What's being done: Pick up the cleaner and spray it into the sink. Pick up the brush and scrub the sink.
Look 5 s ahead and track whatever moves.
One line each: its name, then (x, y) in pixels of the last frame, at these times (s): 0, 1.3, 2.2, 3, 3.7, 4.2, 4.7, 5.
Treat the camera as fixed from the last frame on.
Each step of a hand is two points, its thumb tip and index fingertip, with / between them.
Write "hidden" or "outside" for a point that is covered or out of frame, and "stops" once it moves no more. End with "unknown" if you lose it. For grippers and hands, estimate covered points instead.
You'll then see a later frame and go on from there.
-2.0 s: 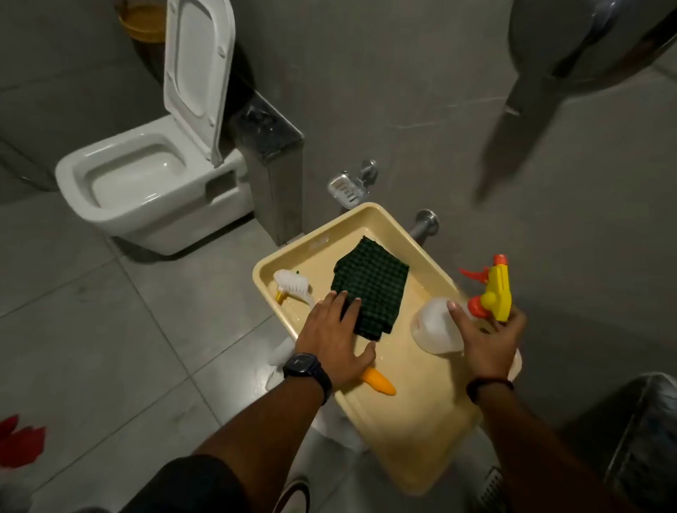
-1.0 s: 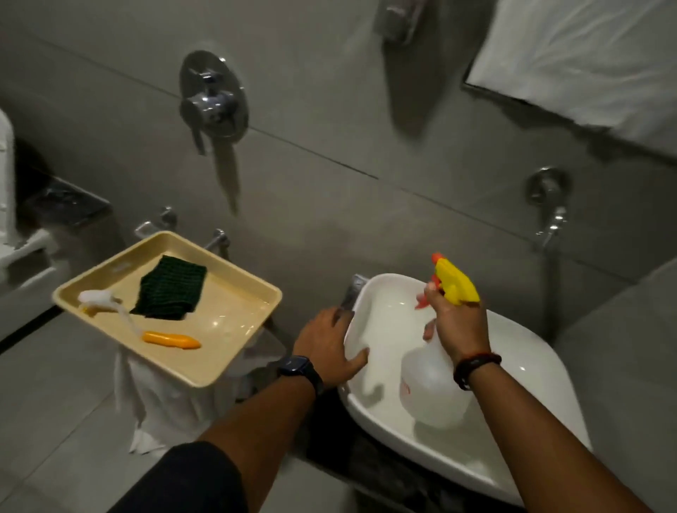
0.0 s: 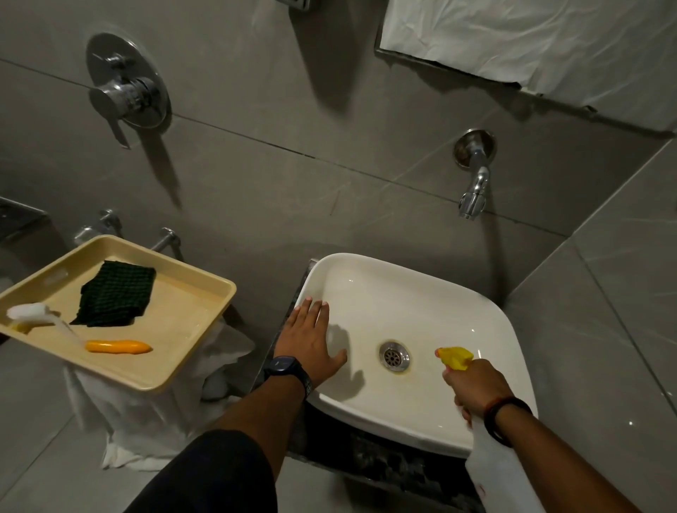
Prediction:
spray bottle with yellow and red trigger: (489, 450) (219, 276) (167, 285) stops
white scrub brush with orange handle: (80, 340) (80, 340) (80, 340) (228, 301) (394, 348) (436, 388) (422, 352) (411, 389)
left hand: (347, 346)/(325, 299) (126, 310)/(101, 292) (87, 318)/(71, 306) (169, 307)/(133, 267) (343, 329)/(312, 283) (343, 333)/(316, 286) stops
right hand: (453, 370)/(443, 369) (198, 225)/(199, 199) (114, 333)/(121, 316) (218, 298)/(241, 346) (393, 342)/(405, 372) (442, 380)/(471, 413) (422, 346)/(431, 377) (419, 376)/(441, 416)

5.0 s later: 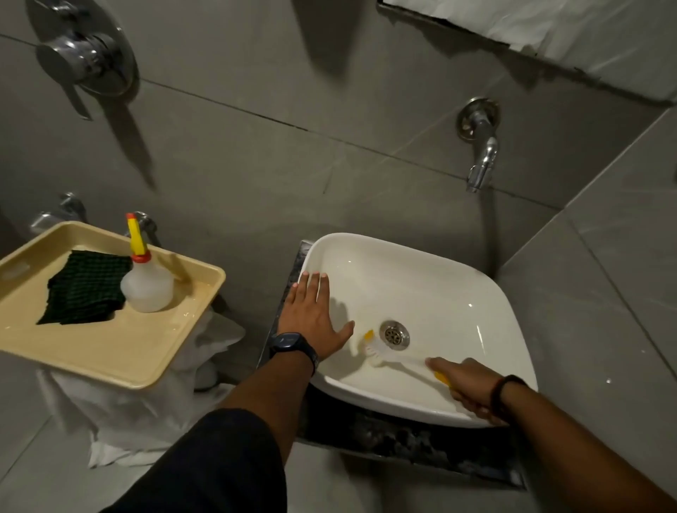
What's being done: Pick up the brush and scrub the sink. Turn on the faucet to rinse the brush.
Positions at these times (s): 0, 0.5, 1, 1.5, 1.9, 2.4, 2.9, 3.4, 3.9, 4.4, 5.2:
white scrub brush with orange handle: (418, 366) (440, 329) (411, 324) (442, 363) (450, 331) (462, 336) (481, 356) (568, 270) (541, 259) (586, 261) (571, 251)
left hand: (352, 317)/(322, 269) (351, 318)/(320, 271) (352, 318)/(321, 271) (350, 319)/(320, 272) (351, 317)/(320, 272) (381, 321)/(351, 272) (380, 302)/(352, 274) (477, 156)/(489, 172) (480, 152)/(481, 172) (500, 169)/(488, 170) (498, 172)/(487, 171)
right hand: (429, 354)/(453, 391) (438, 328)/(459, 346) (408, 323)/(425, 346) (450, 353)/(463, 387) (445, 333)/(461, 356) (451, 337)/(465, 361) (448, 345)/(478, 382) (529, 281)/(549, 327) (516, 275)/(535, 320) (546, 279)/(588, 321) (537, 266)/(570, 308)

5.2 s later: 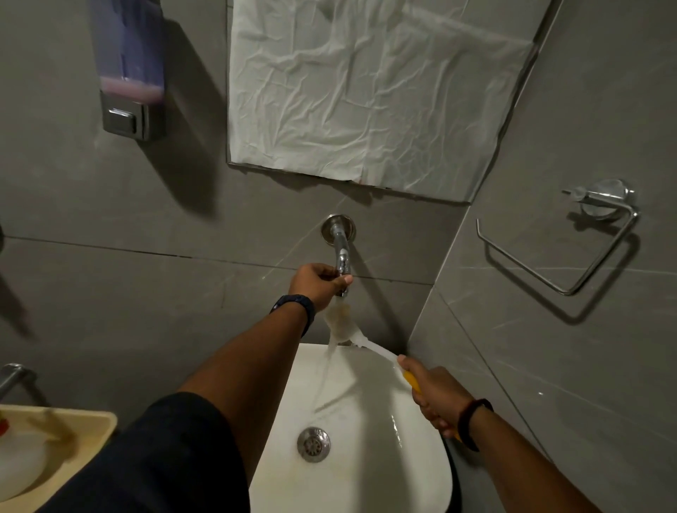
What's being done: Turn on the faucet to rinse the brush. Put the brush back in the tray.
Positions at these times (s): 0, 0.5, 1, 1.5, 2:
white scrub brush with orange handle: (387, 356) (387, 358) (350, 362) outside outside
left hand: (353, 276)/(344, 277) (357, 275)/(335, 277) (309, 300)/(276, 285) outside outside
right hand: (399, 355)/(430, 393) (396, 361)/(430, 392) (360, 362)/(392, 398) outside/(14, 500) outside

